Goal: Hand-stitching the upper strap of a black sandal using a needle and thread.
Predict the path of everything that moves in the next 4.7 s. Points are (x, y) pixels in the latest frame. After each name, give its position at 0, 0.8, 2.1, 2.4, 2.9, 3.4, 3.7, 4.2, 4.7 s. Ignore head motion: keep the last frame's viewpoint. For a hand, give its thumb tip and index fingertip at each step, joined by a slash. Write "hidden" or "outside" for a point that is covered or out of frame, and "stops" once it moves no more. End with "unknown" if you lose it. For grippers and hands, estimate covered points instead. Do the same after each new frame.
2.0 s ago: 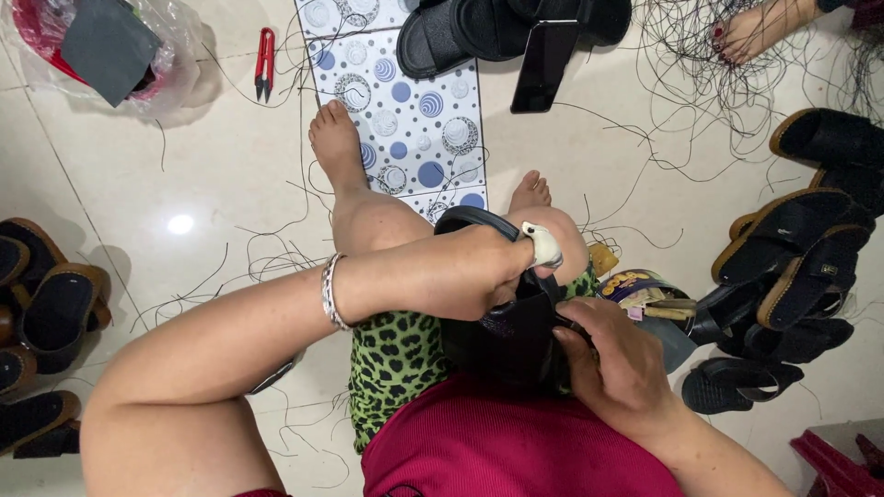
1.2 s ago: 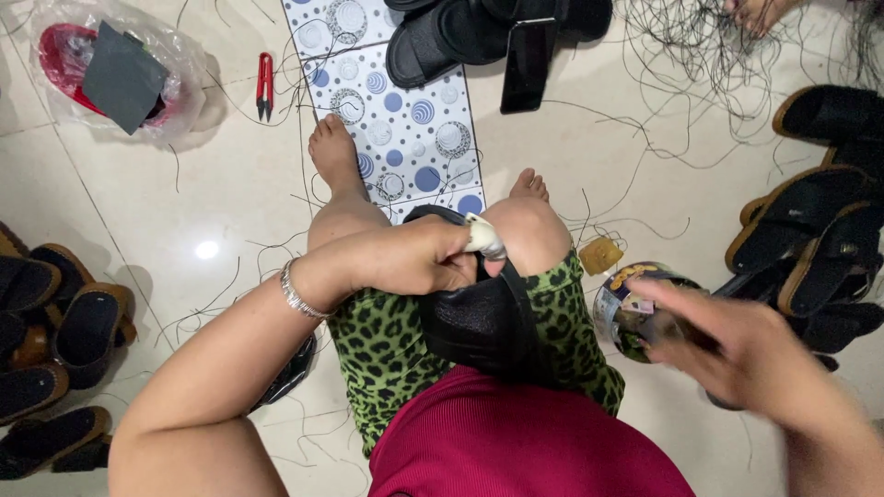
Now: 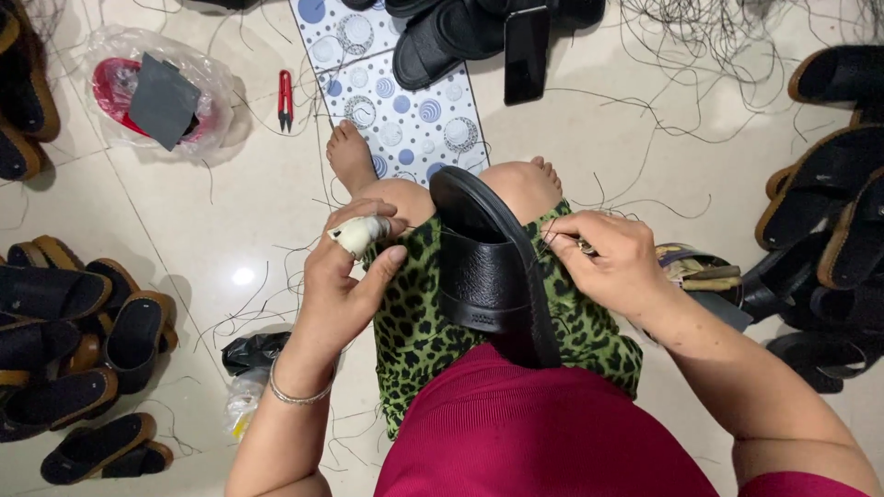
black slide sandal: (493, 273) (493, 273) (493, 273) (493, 273) (493, 273) (479, 259) (480, 249) (472, 237) (467, 264)
stitching awl needle with handle: (580, 244) hidden hidden (640, 176) (606, 211) (562, 254) (563, 256) (545, 261) (527, 266)
black stitching thread: (414, 235) hidden (336, 215) (331, 205) (339, 206) (356, 208) (356, 208) (356, 208) hidden
left hand: (406, 252)/(402, 231) (397, 266)/(384, 278) (212, 158)/(228, 171) (171, 217)/(170, 230) (423, 247)/(378, 218) (500, 349)/(481, 234) (501, 326)/(499, 239) (510, 316)/(503, 225) (459, 280)/(468, 259)
right hand: (558, 238)/(552, 230) (799, 226)/(800, 227) (515, 225)/(526, 265) (614, 178)/(619, 151) (608, 230)/(600, 195) (568, 272)/(530, 253) (582, 277)/(527, 245) (514, 251)/(508, 226) (527, 279)/(526, 248)

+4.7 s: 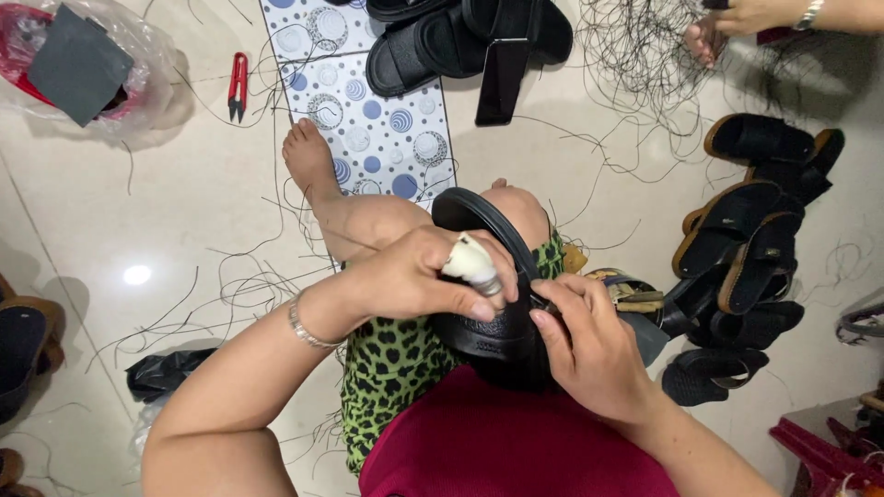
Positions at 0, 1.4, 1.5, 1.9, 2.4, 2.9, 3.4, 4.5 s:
black slide sandal: (500, 304) (474, 295) (475, 298) (477, 290) (477, 290) (477, 290) (477, 290) (485, 289)
stitching awl needle with handle: (541, 302) (587, 323) (590, 324) (675, 308) (760, 292) (826, 279) (662, 209) hidden
black stitching thread: hidden hidden hidden (462, 252) (448, 247) (339, 231) hidden hidden
left hand: (490, 319)/(500, 298) (455, 242)/(440, 240) (449, 246)/(458, 229) (411, 254)/(414, 230) (396, 244)/(398, 219) (220, 198)/(212, 186) (407, 251)/(400, 219) (440, 248)/(422, 236)
right hand: (540, 315)/(541, 284) (606, 360)/(576, 328) (565, 331)/(542, 299) (543, 303)/(544, 324) (518, 258)/(515, 263) (817, 262)/(834, 254) (642, 206)/(650, 179) (565, 326)/(551, 325)

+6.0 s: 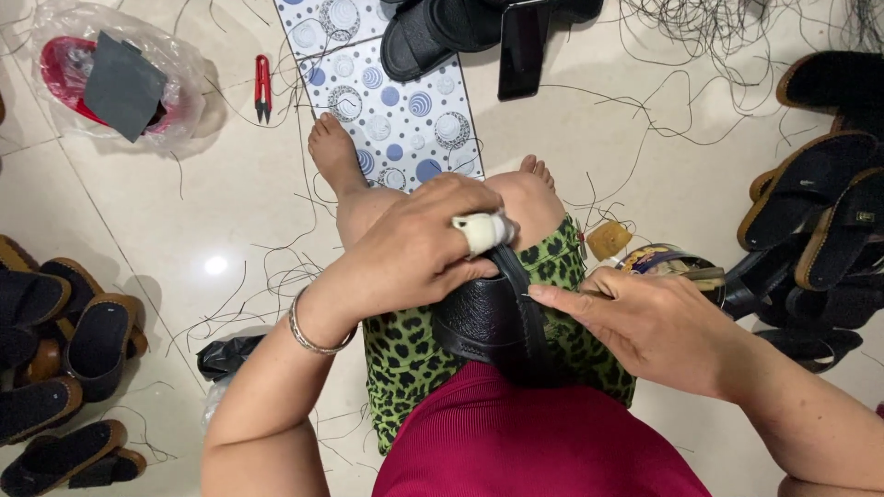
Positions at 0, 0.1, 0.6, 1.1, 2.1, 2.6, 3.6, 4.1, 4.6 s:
black slide sandal: (493, 304) (495, 304) (483, 306) (488, 307) (522, 304) (516, 324) (509, 310) (511, 302) (510, 309)
stitching awl needle with handle: (587, 293) (587, 297) (550, 300) (530, 296) (569, 307) (567, 323) (595, 320) (568, 311) (568, 314)
left hand: (492, 276)/(495, 241) (494, 279)/(484, 255) (486, 278)/(470, 261) (459, 282)/(460, 240) (493, 266)/(486, 261) (498, 294)/(535, 275) (502, 269)/(484, 248) (453, 276)/(461, 272) (505, 289)/(518, 278)
right hand: (587, 317)/(537, 289) (593, 324)/(540, 293) (550, 327)/(530, 292) (528, 305)/(520, 272) (566, 324)/(569, 287) (569, 340)/(572, 301) (600, 342)/(561, 303) (563, 324)/(571, 291) (565, 329)/(568, 294)

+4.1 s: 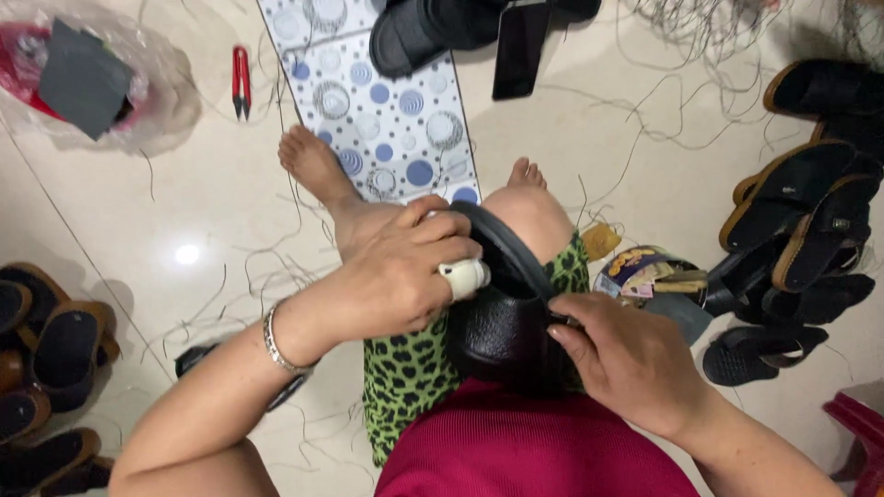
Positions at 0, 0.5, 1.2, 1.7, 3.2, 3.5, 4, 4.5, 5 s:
black slide sandal: (504, 306) (504, 314) (512, 323) (515, 328) (494, 298) (483, 297) stops
stitching awl needle with handle: (564, 320) (563, 322) (570, 332) (630, 340) (605, 304) (586, 311) (575, 307) (623, 273) hidden
left hand: (447, 290)/(455, 286) (502, 306)/(516, 297) (496, 304)/(526, 292) (495, 311)/(544, 286) (458, 250)/(490, 223) (336, 234)/(332, 210) (316, 265)/(307, 241) (294, 247)/(293, 229) (295, 253)/(296, 237)
right hand: (559, 332)/(567, 301) (560, 337)/(563, 304) (567, 345)/(572, 313) (643, 374)/(581, 327) (570, 303)/(563, 313) (549, 311)/(546, 310) (584, 298)/(566, 284) (584, 273)/(579, 264) (546, 277)/(534, 269)

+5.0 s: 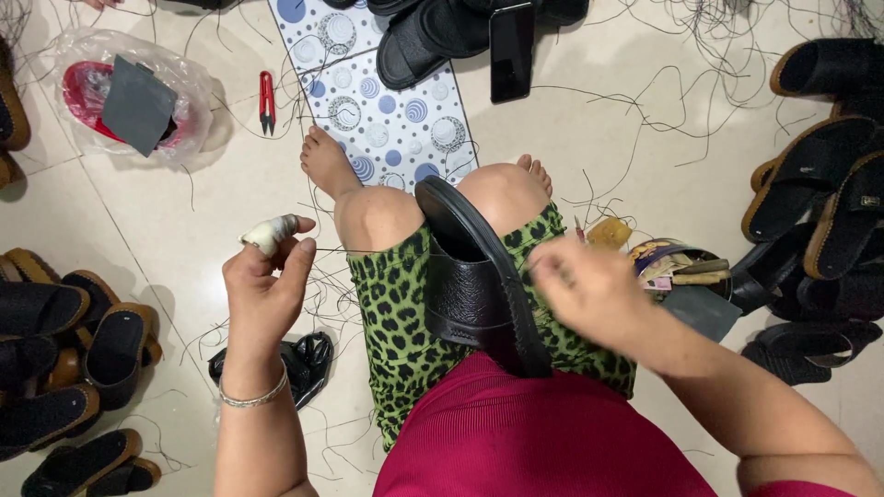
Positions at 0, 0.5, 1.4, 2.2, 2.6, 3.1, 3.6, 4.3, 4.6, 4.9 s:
black slide sandal: (481, 280) (481, 280) (481, 280) (497, 274) (488, 265) (476, 276) (478, 274) (483, 270) (485, 266) (481, 258)
stitching awl needle with handle: hidden hidden hidden (573, 274) (552, 279) (526, 285) (531, 287) (525, 287) (663, 300) (583, 283)
black stitching thread: (380, 253) (381, 242) (384, 216) hidden hidden hidden hidden hidden (571, 269) (525, 267)
left hand: (308, 240)/(309, 225) (308, 235)/(310, 230) (277, 197)/(322, 227) (507, 338)/(497, 252) (509, 296)/(515, 252) (415, 269)/(399, 274) (448, 294)/(449, 279) (454, 292)/(514, 239) (463, 258)/(478, 211) (432, 223)/(417, 180)
right hand: (547, 266)/(535, 257) (806, 163)/(813, 148) (584, 236)/(583, 302) (574, 299)/(529, 271) (525, 283)/(523, 255) (521, 293)/(524, 265) (523, 300)/(526, 266) (526, 306)/(527, 264) (671, 334)/(625, 282) (548, 292)/(563, 283)

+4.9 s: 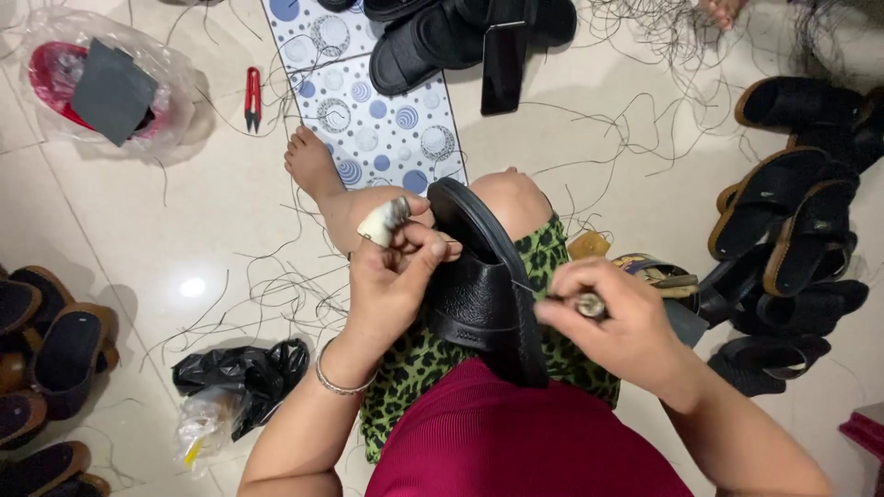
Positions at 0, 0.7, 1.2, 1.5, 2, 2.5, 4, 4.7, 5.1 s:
black slide sandal: (486, 284) (486, 284) (486, 284) (486, 279) (485, 299) (456, 301) (480, 290) (483, 296) (484, 298)
stitching awl needle with handle: (583, 304) (770, 273) (853, 259) (812, 266) (715, 281) (549, 307) hidden hidden hidden
black stitching thread: (528, 289) (422, 241) (370, 218) (399, 227) (463, 249) (564, 283) hidden hidden hidden
left hand: (436, 244)/(422, 202) (378, 213)/(377, 185) (316, 219)/(306, 198) (424, 252)/(426, 222) (425, 271)/(396, 292) (438, 273)/(426, 262) (416, 233)/(392, 252) stops
right hand: (549, 313)/(564, 304) (612, 193)/(614, 183) (852, 261)/(853, 261) (651, 196)/(655, 176) (525, 306)/(523, 298) (527, 308)/(516, 323) (494, 230)/(502, 255) (498, 230)/(510, 256) (502, 229)/(512, 254)

